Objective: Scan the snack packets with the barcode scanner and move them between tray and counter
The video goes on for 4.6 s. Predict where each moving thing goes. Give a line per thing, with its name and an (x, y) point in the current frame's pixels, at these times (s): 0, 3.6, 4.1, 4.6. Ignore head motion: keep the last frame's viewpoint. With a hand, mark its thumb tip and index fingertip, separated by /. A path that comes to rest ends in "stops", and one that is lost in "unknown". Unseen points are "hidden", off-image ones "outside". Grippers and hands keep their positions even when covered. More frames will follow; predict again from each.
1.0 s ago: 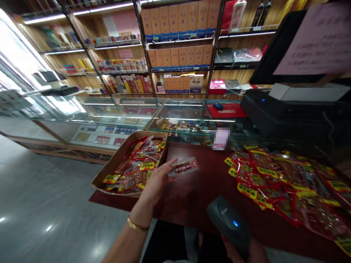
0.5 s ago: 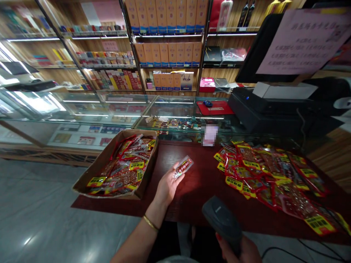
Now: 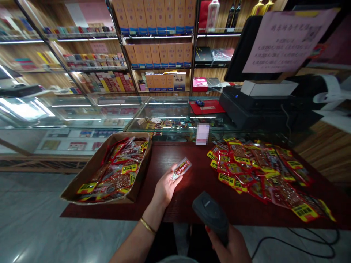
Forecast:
clear snack packet with dark red label: (182, 169) (247, 196) stops
long snack packet with yellow ends: hidden (119, 185) (166, 185) (166, 182)
left hand: (174, 171)/(176, 165) (111, 179)/(113, 177) (169, 175)/(166, 166) (171, 182)/(170, 173)

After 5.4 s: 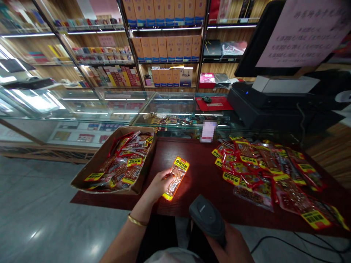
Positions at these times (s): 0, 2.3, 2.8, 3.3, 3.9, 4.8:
black barcode scanner: (207, 216) hidden (210, 208) (208, 213) (206, 210) (210, 200)
long snack packet with yellow ends: (175, 178) (253, 190) stops
small orange snack packet: hidden (133, 168) (173, 168) (175, 169) (176, 171) (245, 178)
left hand: (178, 177)/(179, 176) (128, 178)/(128, 171) (173, 169)/(173, 164) (172, 169)/(171, 166) (173, 170)/(172, 167) (242, 189)/(251, 188)

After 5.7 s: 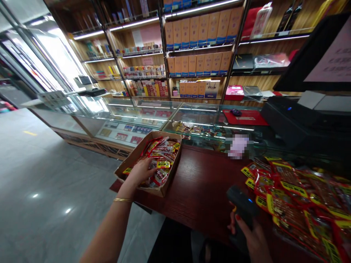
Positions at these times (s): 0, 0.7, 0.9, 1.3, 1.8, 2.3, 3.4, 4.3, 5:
black barcode scanner: (242, 204) (244, 204) (244, 203) (242, 201) (243, 201) (237, 203) (252, 211) (254, 216) (253, 216)
clear snack packet with dark red label: hidden (144, 153) (209, 170) (217, 170) (218, 165) (214, 165) (253, 174) (290, 201) (290, 201)
left hand: (157, 168)/(157, 160) (139, 154)/(138, 152) (198, 162)/(197, 156) (209, 165)/(212, 162) (208, 161)/(214, 160) (205, 161)/(211, 160) (246, 167)/(251, 167) (159, 164)/(157, 163) (159, 160)/(159, 155)
right hand: (236, 213)/(234, 215) (238, 213)/(234, 213) (238, 213)/(232, 210) (237, 212)/(230, 206) (237, 211)/(229, 206) (232, 213)/(225, 211) (248, 225)/(239, 216) (244, 228)/(239, 220) (243, 226)/(238, 218)

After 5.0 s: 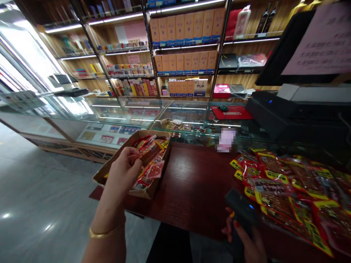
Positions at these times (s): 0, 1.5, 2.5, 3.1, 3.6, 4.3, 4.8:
black barcode scanner: (242, 208) (237, 208) (257, 216) (251, 212) (248, 209) (240, 207) hidden
slim red-orange snack packet: (148, 154) (200, 167) hidden hidden hidden hidden hidden
small red square snack packet: hidden hidden hidden (140, 173) (148, 149) (198, 160) (197, 158)
left hand: (143, 160)/(144, 154) (194, 168)/(197, 163) (212, 162)/(216, 154) (142, 178)/(148, 170) (158, 152)/(157, 145) (198, 160)/(200, 156) (197, 157)/(198, 154)
right hand: (233, 220)/(228, 213) (227, 217)/(229, 232) (242, 224)/(238, 217) (239, 220)/(237, 216) (237, 219)/(233, 212) (233, 216)/(228, 218) unknown

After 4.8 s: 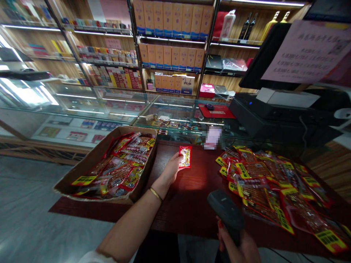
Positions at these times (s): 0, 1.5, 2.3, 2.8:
small red square snack packet: (185, 157) (192, 161) stops
left hand: (185, 156)/(186, 153) (193, 162)/(194, 157) stops

